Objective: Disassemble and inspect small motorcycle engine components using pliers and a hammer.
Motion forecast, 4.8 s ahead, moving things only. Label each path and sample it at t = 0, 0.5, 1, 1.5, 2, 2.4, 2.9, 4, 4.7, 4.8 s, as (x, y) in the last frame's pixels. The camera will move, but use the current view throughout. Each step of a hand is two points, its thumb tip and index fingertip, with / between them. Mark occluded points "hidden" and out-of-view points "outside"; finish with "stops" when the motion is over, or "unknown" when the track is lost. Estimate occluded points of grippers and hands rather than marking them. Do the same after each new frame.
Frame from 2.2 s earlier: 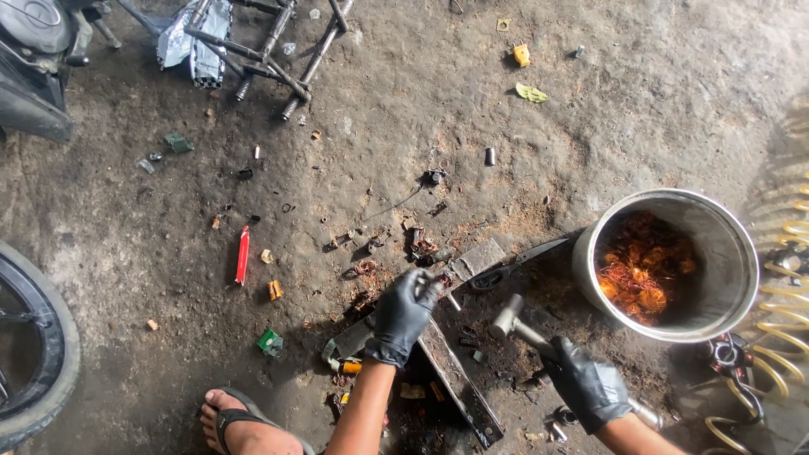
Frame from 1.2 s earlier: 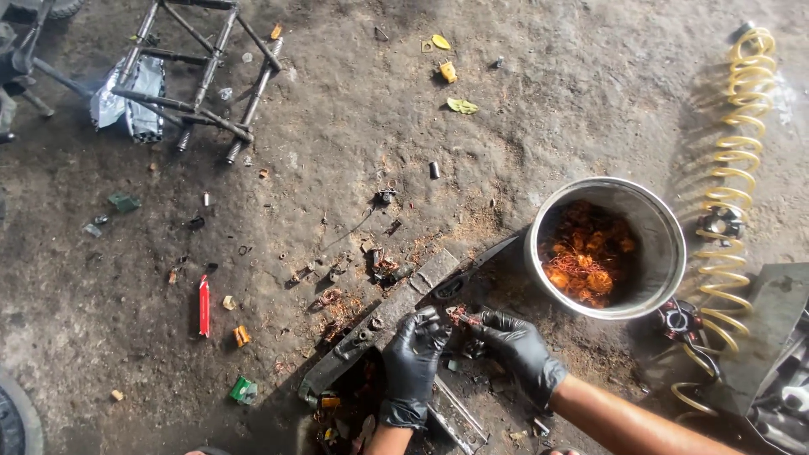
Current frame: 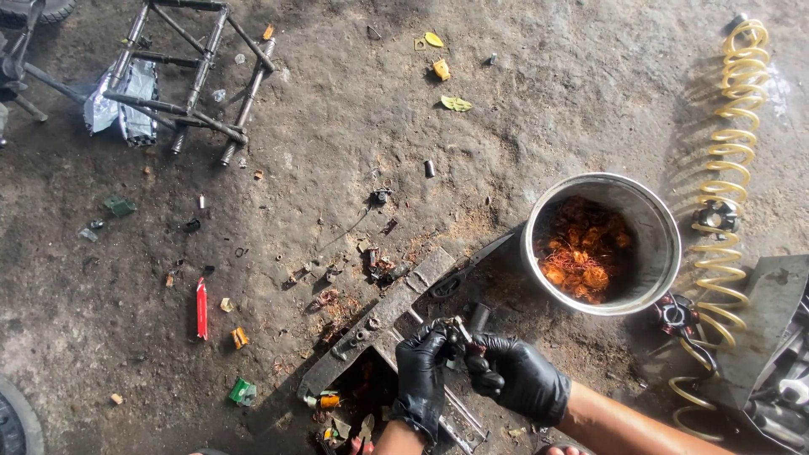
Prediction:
small copper wire coil piece: (454, 329) (443, 328) (459, 331) (462, 328) (454, 332) (465, 334) (478, 342) (488, 354) (502, 358) (504, 360)
left hand: (442, 333)/(443, 331) (431, 333)/(432, 326) (446, 342)/(450, 333) (455, 340)/(454, 328) (447, 338)/(440, 329) (459, 343)/(452, 332) (483, 356)/(479, 343) (473, 358)/(476, 352) (498, 372)/(501, 348) (496, 372)/(504, 351)
right hand: (478, 335)/(474, 351) (483, 351)/(475, 336) (469, 350)/(465, 333) (471, 340)/(461, 344) (475, 374)/(462, 373) (469, 365)/(465, 345) (482, 352)/(477, 337) (506, 371)/(493, 344) (522, 369)/(514, 351) (516, 379)/(514, 358)

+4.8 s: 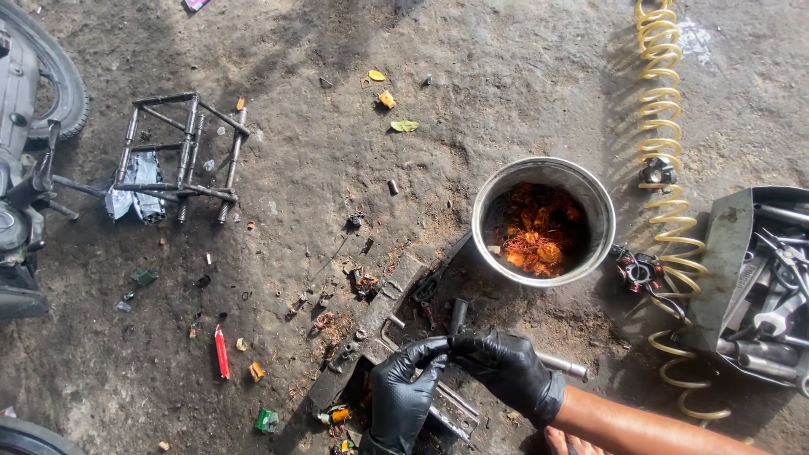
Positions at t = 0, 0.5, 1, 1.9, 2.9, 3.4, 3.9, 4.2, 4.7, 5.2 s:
left hand: (441, 361)/(444, 340) (438, 356)/(441, 344) (446, 359)/(445, 350) (413, 338)/(422, 317) (456, 358)/(456, 342) (456, 358)/(453, 347) (458, 368)/(455, 347) (462, 370)/(459, 361) (461, 344)/(456, 336) (424, 297)/(419, 283)
right hand: (466, 365)/(458, 345) (467, 364)/(458, 344) (467, 368)/(455, 352) (462, 352)/(459, 352) (464, 356)/(456, 346) (466, 346)/(458, 354) (463, 362)/(450, 347) (461, 367)/(454, 371) (459, 341)/(461, 351) (507, 259)/(510, 230)

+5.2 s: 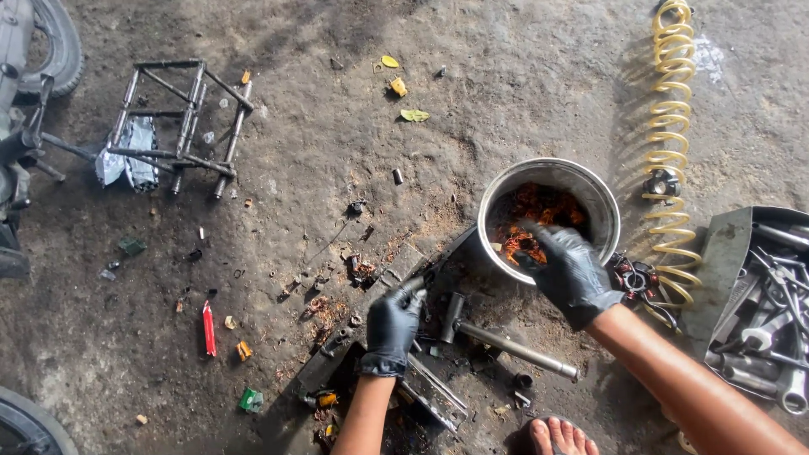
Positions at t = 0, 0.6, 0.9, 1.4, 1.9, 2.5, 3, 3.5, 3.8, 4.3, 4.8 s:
dark engine part with copper winding: hidden hidden (443, 308) (448, 324) (436, 323) (436, 339) (434, 348) (433, 357) (434, 364) (435, 370) (408, 313)
left hand: (425, 289)/(421, 275) (420, 312)/(408, 297) (434, 325)/(430, 322) (453, 340)/(442, 308) (437, 329)/(433, 314) (418, 345)/(430, 337) (411, 361)/(425, 339) (422, 359)/(426, 351) (428, 361)/(429, 364) (424, 374)/(433, 377) (415, 322)/(419, 312)
right hand: (513, 255)/(517, 226) (514, 285)/(504, 271) (470, 360)/(461, 345) (463, 344)/(458, 330) (456, 344)/(452, 325) (462, 357)/(442, 339) (454, 356)/(443, 350) (459, 371)/(443, 363) (456, 381)/(445, 375) (456, 388)/(444, 380) (440, 322)/(427, 307)

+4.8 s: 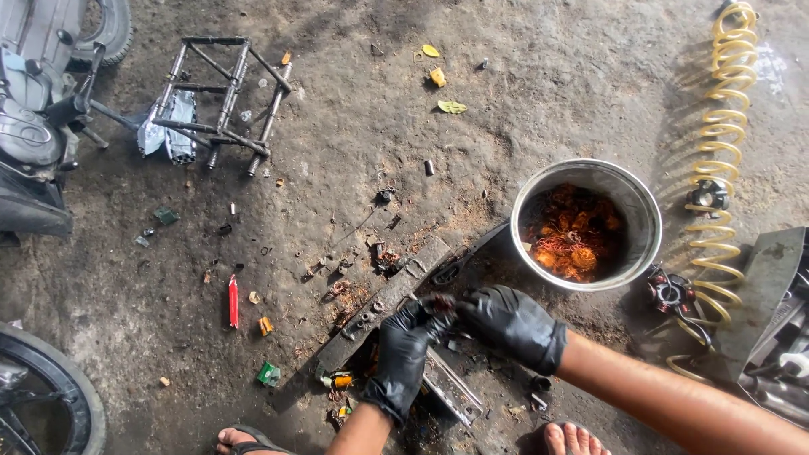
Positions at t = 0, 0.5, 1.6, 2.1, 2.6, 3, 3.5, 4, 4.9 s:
dark engine part with copper winding: (441, 307) (344, 286) (377, 403) (429, 334) (420, 319) (428, 317) (439, 323) (437, 317) (450, 320)
red-handled pliers: (365, 441) (365, 441) hidden (459, 352) (485, 341) (471, 360) (472, 355) (474, 354) (484, 354)
left hand: (450, 316)/(453, 308) (351, 299)/(347, 279) (383, 412)/(378, 410) (442, 348)/(437, 322) (424, 338)/(413, 312) (435, 333)/(425, 305) (453, 338)/(446, 313) (432, 319)/(433, 316) (461, 337)/(456, 338)
right hand: (472, 320)/(460, 304) (512, 323)/(510, 307) (452, 441)/(447, 434) (461, 376)/(464, 372) (492, 363)/(495, 345) (479, 390)/(469, 367) (477, 382)/(468, 354) (503, 337)/(488, 335) (487, 380)/(485, 366)

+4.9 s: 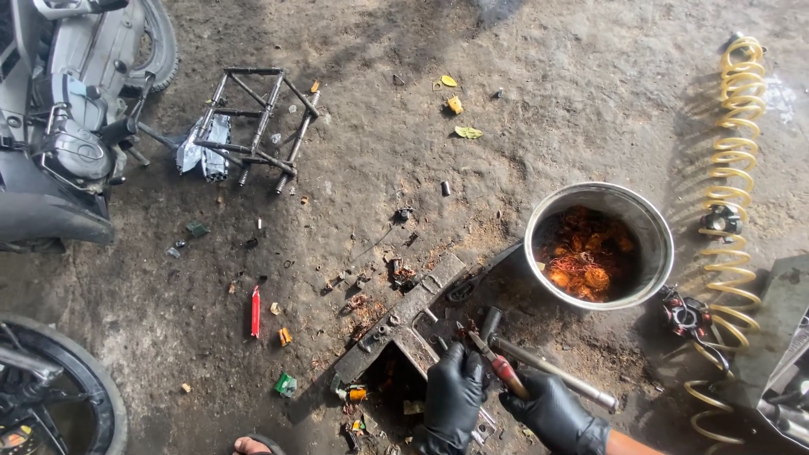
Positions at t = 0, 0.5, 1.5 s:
red-handled pliers: (498, 363) (514, 374) (513, 360)
left hand: (475, 350)/(470, 352) (461, 358)/(476, 381) (466, 352)/(470, 340)
right hand: (501, 395)/(499, 381) (520, 372)/(522, 407) (515, 401)/(510, 380)

